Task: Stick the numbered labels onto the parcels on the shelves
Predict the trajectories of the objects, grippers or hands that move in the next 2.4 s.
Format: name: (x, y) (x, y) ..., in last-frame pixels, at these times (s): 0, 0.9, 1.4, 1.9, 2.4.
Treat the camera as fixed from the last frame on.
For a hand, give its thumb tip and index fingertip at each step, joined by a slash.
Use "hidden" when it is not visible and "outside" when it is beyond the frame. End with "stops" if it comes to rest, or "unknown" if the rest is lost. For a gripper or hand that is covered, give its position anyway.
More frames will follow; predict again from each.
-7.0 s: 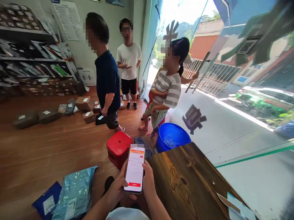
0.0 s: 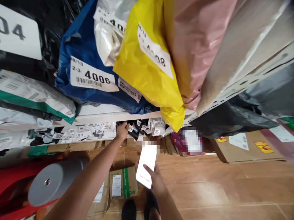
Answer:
smartphone: (147, 165) outside hidden hidden hidden
right hand: (143, 164)/(144, 158) outside unknown

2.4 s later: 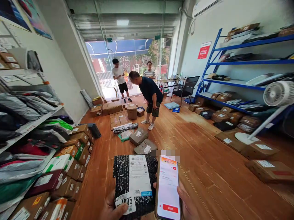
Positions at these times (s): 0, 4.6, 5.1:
smartphone: (168, 187) (145, 119) (145, 121)
black bubble mailer: (134, 185) hidden (130, 126)
right hand: (175, 182)/(162, 169) (143, 121)/(144, 115) (146, 121)/(146, 118)

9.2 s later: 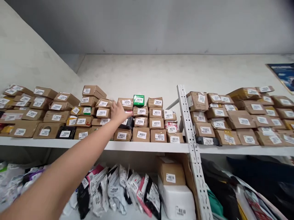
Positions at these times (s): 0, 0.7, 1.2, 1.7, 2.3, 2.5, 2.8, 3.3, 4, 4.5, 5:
flat brown cardboard box: (125, 104) (123, 95) (110, 171) hidden hidden hidden hidden hidden hidden hidden hidden
left hand: (132, 113)/(119, 101) (130, 99)/(117, 89) unknown

